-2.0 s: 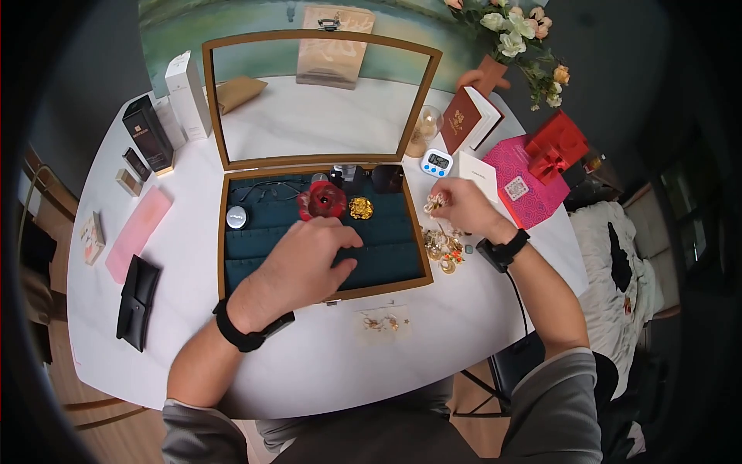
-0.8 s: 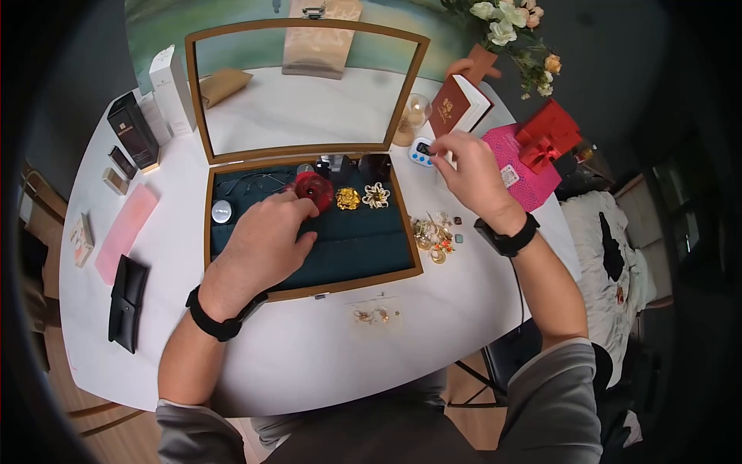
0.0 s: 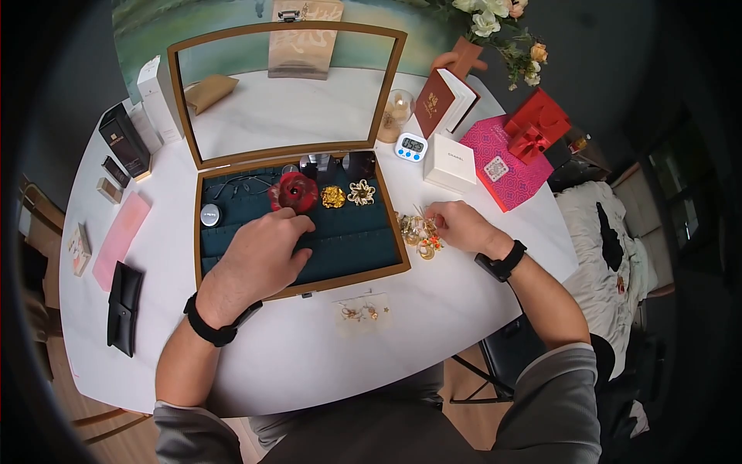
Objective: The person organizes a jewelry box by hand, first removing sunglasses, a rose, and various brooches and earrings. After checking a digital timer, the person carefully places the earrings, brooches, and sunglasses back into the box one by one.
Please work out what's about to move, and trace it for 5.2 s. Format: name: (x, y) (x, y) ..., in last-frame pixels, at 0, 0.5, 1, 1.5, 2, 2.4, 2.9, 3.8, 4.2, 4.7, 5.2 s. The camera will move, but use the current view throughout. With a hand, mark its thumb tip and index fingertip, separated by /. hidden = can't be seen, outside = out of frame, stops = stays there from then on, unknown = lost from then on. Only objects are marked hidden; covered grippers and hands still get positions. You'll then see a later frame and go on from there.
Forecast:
orange and green enamel brooch: (432, 241) (432, 241) (432, 241) (432, 241) (432, 241) (432, 241) (438, 241) (270, 162) (291, 161) stops
left hand: (301, 253)/(306, 230) (301, 254)/(307, 230) (302, 254)/(308, 230) (302, 253)/(307, 230) (312, 252)/(319, 233) (313, 254)/(320, 235) (315, 256)/(322, 236) (289, 190)/(297, 176) (283, 181)/(290, 172) stops
right hand: (442, 230)/(431, 221) (432, 232)/(432, 220) (442, 220)/(439, 215) (447, 214)/(446, 212) (440, 205)/(442, 204) (438, 223)/(433, 222) (444, 247)/(439, 239) (310, 181)/(299, 152) (326, 181)/(308, 162) (326, 166)/(317, 165) (327, 166)/(315, 166)

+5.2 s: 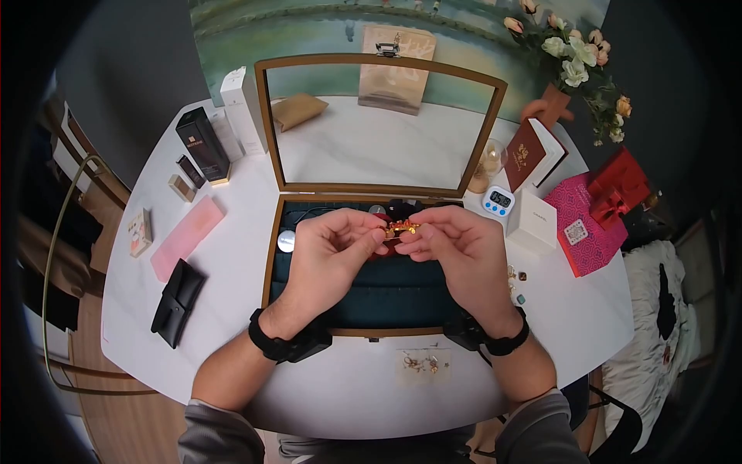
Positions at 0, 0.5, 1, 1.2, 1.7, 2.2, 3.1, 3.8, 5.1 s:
orange and green enamel brooch: (400, 229) (397, 229) (393, 232) (391, 235) (377, 246) (334, 241) (345, 244) (341, 244) (338, 245)
left hand: (379, 234)/(385, 225) (379, 235)/(385, 221) (381, 242)/(386, 219) (390, 246)/(392, 213) (372, 254)/(376, 233) (327, 242)/(334, 233) (333, 246)/(343, 236) (328, 238)/(343, 230) (380, 352)/(380, 352)
right hand: (423, 225)/(410, 222) (415, 241)/(410, 228) (411, 244)/(411, 225) (412, 242)/(411, 225) (404, 246)/(403, 232) (439, 226)/(440, 217) (440, 229)/(443, 223) (439, 228)/(441, 223) (534, 291)/(531, 282)

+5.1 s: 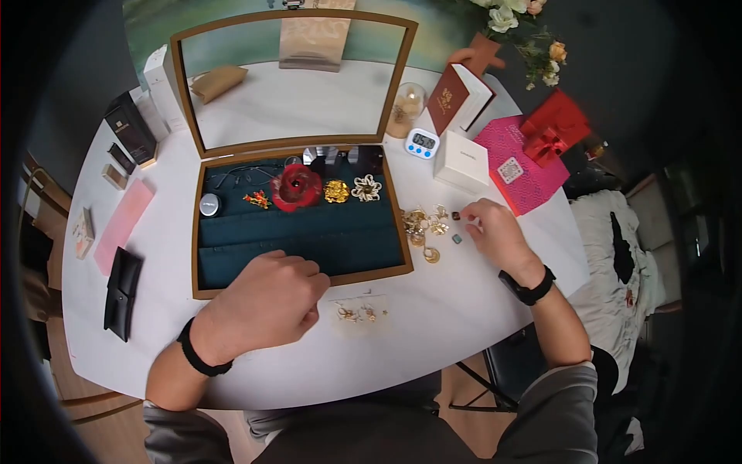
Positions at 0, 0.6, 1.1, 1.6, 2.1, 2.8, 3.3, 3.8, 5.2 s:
small gold brooch with pearls: (438, 225) (443, 227) (448, 221) (302, 237) (226, 176) (233, 201) stops
left hand: (305, 302)/(304, 301) (285, 283)/(291, 276) (271, 257)/(279, 246) (304, 251)/(317, 217) (227, 191)/(223, 143) (211, 209)/(215, 196) (210, 207)/(213, 194) (209, 206)/(215, 192) (252, 248)/(267, 230)
right hand: (469, 229)/(465, 220) (446, 234)/(450, 227) (465, 225)/(461, 220) (332, 238)/(323, 230) (244, 159)/(247, 165) (248, 186)/(244, 192) (245, 185)/(244, 189) (243, 186)/(241, 193) (423, 235)/(421, 212)

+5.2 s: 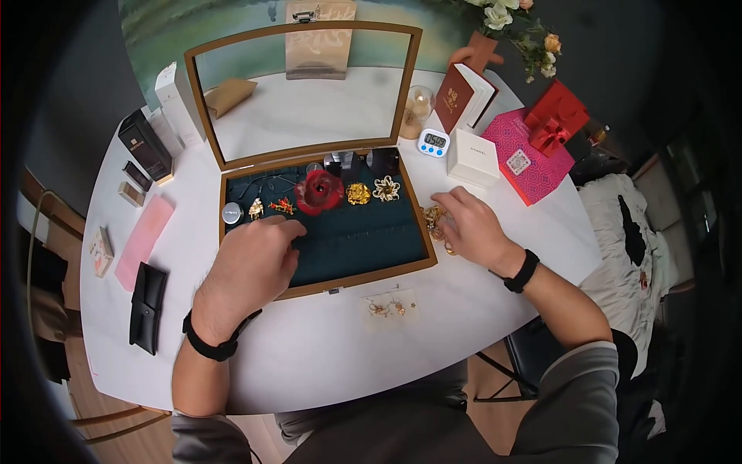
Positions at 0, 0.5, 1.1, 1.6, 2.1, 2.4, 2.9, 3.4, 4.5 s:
gold hoop earring: (435, 215) (441, 214) (418, 212) (364, 248) (358, 238) (370, 249) (393, 211) (397, 208) (399, 210)
left hand: (285, 252)/(298, 234) (285, 255)/(300, 234) (306, 255)/(317, 231) (356, 265)/(349, 254) (353, 264)/(352, 253) (360, 284)/(371, 263) (337, 288)/(353, 254) (332, 287)/(351, 257) (328, 285)/(339, 279)
right hand: (443, 230)/(439, 208) (450, 223)/(443, 209) (425, 223)/(420, 202) (372, 259)/(357, 236) (369, 261)/(370, 253) (379, 267)/(380, 260) (397, 220)/(401, 219) (395, 216)/(404, 217) (472, 214)/(469, 211)

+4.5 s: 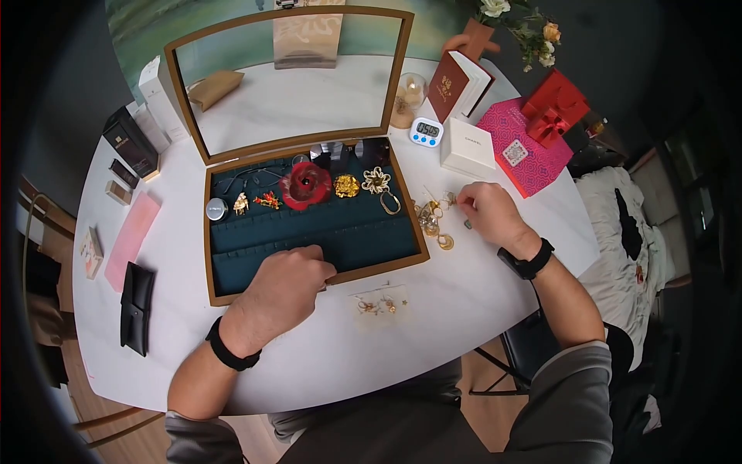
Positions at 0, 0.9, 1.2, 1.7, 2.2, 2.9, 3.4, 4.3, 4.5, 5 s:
gold hoop earring: (424, 216) (426, 222) (430, 215) (432, 214) (427, 211) (431, 210) (433, 205) (366, 210) (364, 195) (355, 213)
left hand: (315, 283)/(326, 276) (316, 284)/(325, 277) (316, 284)/(326, 278) (317, 284)/(326, 277) (315, 283)/(325, 277) (307, 284)/(323, 281) (314, 283)/(325, 276) (371, 233)/(363, 223) (352, 208)/(349, 208) (352, 205)/(355, 199)
right hand: (467, 206)/(463, 203) (433, 237)/(418, 209) (442, 226)/(432, 211) (451, 211)/(444, 204) (428, 218)/(426, 209) (429, 215)/(416, 191) (433, 209)/(418, 197) (369, 194)/(365, 190) (374, 193)/(371, 186) (402, 197)/(399, 191)

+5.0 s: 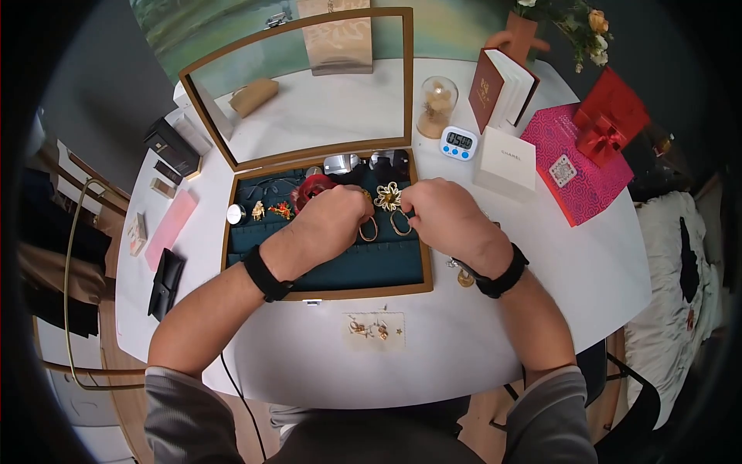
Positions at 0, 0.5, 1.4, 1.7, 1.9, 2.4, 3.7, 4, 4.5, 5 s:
gold hoop earring: (368, 229) (372, 230) (373, 222) (372, 228) (378, 226) (380, 229) (370, 220) (377, 218) (385, 206) (372, 212)
left hand: (359, 221)/(364, 215) (360, 221)/(355, 218) (363, 234)/(363, 220) (356, 232)/(369, 219) (365, 229)/(381, 213) (366, 223)/(371, 218) (364, 210)/(366, 204) (377, 209)/(378, 203) (375, 216)/(374, 206) (355, 217)/(363, 212)
right hand: (416, 217)/(412, 210) (411, 224)/(411, 217) (410, 219)/(404, 220) (414, 218)/(404, 220) (410, 210)/(401, 211) (404, 215)/(412, 215) (401, 205)/(402, 204) (385, 207)/(390, 203) (389, 198)/(395, 195) (405, 206)/(399, 204)

